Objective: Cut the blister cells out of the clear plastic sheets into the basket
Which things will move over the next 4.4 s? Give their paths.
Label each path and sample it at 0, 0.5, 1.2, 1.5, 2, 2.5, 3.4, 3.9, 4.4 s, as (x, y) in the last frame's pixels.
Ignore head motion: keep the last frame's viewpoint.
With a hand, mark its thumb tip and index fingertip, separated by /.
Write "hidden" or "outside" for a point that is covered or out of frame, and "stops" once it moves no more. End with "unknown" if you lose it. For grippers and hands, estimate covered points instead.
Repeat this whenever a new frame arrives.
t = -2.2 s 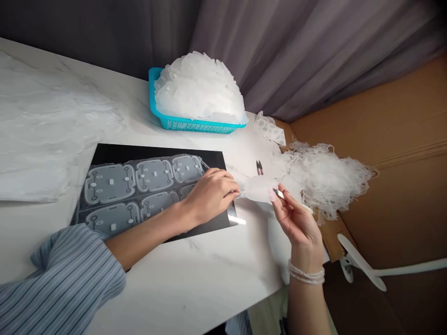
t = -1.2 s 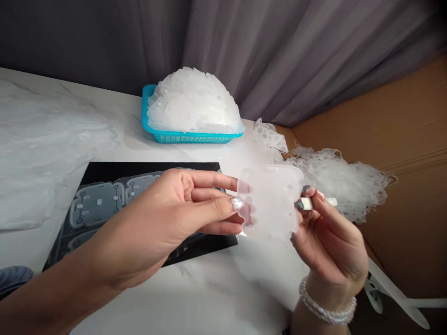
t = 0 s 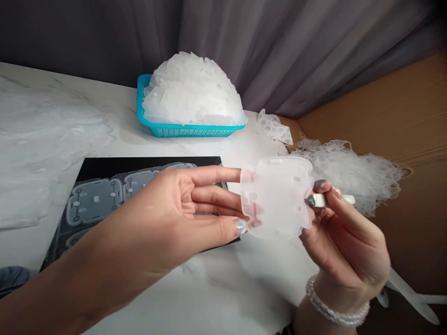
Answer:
white-handled craft knife: (330, 200) (356, 291) (353, 264) (355, 261) (350, 253) (334, 252) (256, 243) (342, 270) (322, 259)
translucent blister cell: (277, 197) (221, 209) (236, 216) (237, 212) (236, 214) (241, 228) (218, 192) (233, 195) (218, 212)
left hand: (258, 220)/(252, 176) (237, 170)/(245, 166) (247, 199)/(258, 165) (241, 198)/(253, 163) (245, 199)/(256, 167) (254, 201)/(265, 197) (217, 173)/(226, 171) unknown
right hand: (330, 185)/(327, 188) (331, 283)/(292, 267) (273, 210)/(313, 230) (275, 209)/(316, 231) (275, 205)/(314, 222) (268, 208)/(303, 221) (239, 215)/(236, 233) (256, 199)/(295, 220) (252, 212)/(292, 231)

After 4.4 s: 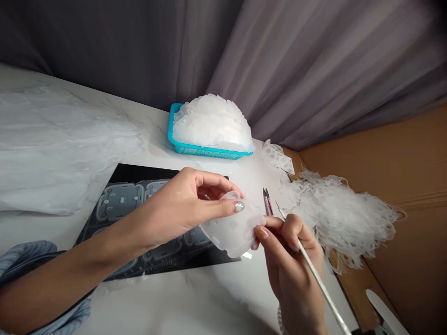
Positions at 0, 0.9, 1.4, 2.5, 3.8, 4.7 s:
white-handled craft knife: (316, 274) (314, 276) (320, 278) (247, 110) (258, 170) (243, 207)
clear plastic blister sheet: (150, 228) (150, 228) (150, 228) (150, 228) (171, 211) (167, 213)
translucent blister cell: (233, 224) (251, 212) (252, 219) hidden hidden hidden
left hand: (244, 203)/(244, 201) (231, 184)/(237, 192) (239, 201)/(250, 186) (174, 191)/(196, 193) (213, 224)/(219, 199) (198, 245)/(210, 218)
right hand: (260, 229)/(292, 250) (276, 232)/(299, 279) (287, 246)/(303, 289) (242, 93)/(246, 105) (250, 158)/(248, 159) (215, 205)/(210, 206)

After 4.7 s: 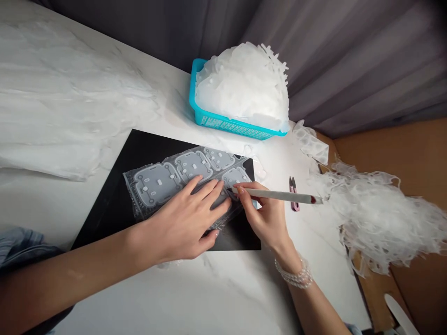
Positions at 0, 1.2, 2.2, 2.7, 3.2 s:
white-handled craft knife: (276, 195) (243, 233) (411, 234) (358, 203) (351, 211)
translucent blister cell: (236, 181) (236, 181) (345, 190) (273, 195) (264, 208)
left hand: (218, 228)/(231, 201) (221, 229)/(224, 197) (219, 231)/(228, 198) (237, 199)/(244, 191) (238, 206)/(254, 206)
right hand: (240, 189)/(234, 189) (229, 199)/(220, 189) (366, 196)/(372, 197) (331, 191)/(322, 183) (326, 198)/(311, 192)

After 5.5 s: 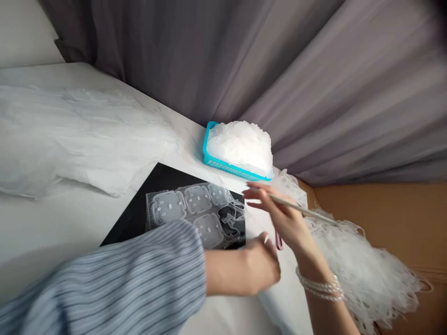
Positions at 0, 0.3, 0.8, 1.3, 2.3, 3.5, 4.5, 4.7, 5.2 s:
white-handled craft knife: (299, 208) (269, 208) (288, 203) (282, 204) (234, 201) (222, 216) (205, 249) (253, 240) (245, 230)
clear plastic blister sheet: (192, 216) (192, 216) (195, 218) (193, 220) (188, 228) (190, 229) (185, 232) (192, 230) (195, 232)
translucent blister cell: (219, 195) (219, 195) (219, 195) (219, 195) (219, 195) (219, 195) (196, 189) (192, 187) (226, 201)
left hand: (265, 269)/(273, 261) (221, 282)/(230, 272) (240, 256)/(247, 238) (235, 254)/(244, 240) (203, 222)/(212, 200) (202, 226)/(211, 203) (204, 217)/(218, 204) (203, 222)/(214, 195) (207, 222)/(218, 199)
right hand: (261, 188)/(249, 182) (245, 204)/(234, 209) (260, 198)/(258, 219) (267, 190)/(258, 187) (215, 195)/(210, 195) (228, 198)/(222, 187) (197, 218)/(208, 229) (233, 205)/(247, 215) (237, 210)/(242, 208)

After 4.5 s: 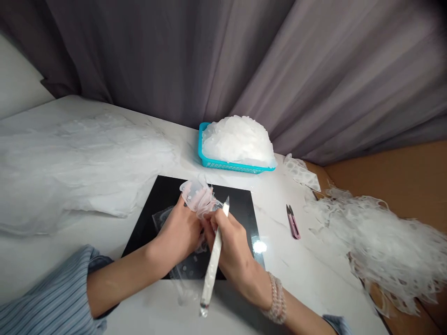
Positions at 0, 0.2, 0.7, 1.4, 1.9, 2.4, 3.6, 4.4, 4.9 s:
white-handled craft knife: (214, 256) (262, 238) (255, 227) (319, 202) (335, 224) (280, 246) (287, 230) (289, 233) (291, 241)
clear plastic blister sheet: (192, 242) (199, 238) (203, 240) (211, 235) stops
translucent blister cell: (198, 195) (195, 193) (231, 201) (264, 192) (268, 187) (217, 226) (219, 238) (224, 237) (223, 239)
left hand: (212, 222)/(224, 206) (212, 226)/(217, 198) (216, 226)/(223, 201) (249, 200)/(268, 198) (250, 174)/(244, 180) (231, 218)/(232, 194) (235, 222)/(234, 226) (239, 222)/(238, 227) (237, 223)/(238, 227)
right hand: (202, 226)/(214, 235) (236, 206)/(252, 213) (243, 209)/(248, 206) (278, 187)/(294, 193) (284, 188)/(303, 200) (242, 217)/(262, 219) (254, 198)/(252, 213) (252, 220)/(246, 237) (242, 223)/(249, 241)

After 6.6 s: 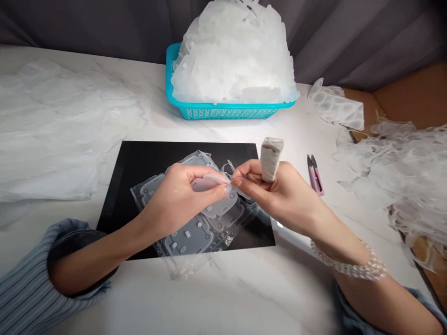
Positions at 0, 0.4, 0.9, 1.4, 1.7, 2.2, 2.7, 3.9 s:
white-handled craft knife: (270, 160) (252, 186) (240, 212) (251, 182) (242, 181) (267, 158) (247, 165) (391, 151)
translucent blister cell: (211, 183) (208, 184) (208, 189) (208, 191) (209, 187) (209, 183) (219, 204) (222, 199)
left hand: (228, 188)/(229, 191) (230, 188)/(228, 193) (224, 193)/(228, 199) (223, 191)/(225, 200) (225, 182)/(225, 186) (230, 189)/(228, 184) (236, 194)/(238, 201) (233, 184)/(245, 166)
right hand: (236, 180)/(236, 190) (248, 188)/(236, 190) (242, 195)/(235, 197) (232, 186)/(232, 196) (241, 179)/(239, 186) (231, 179)/(233, 189) (253, 168)/(246, 171) (247, 183)/(243, 180)

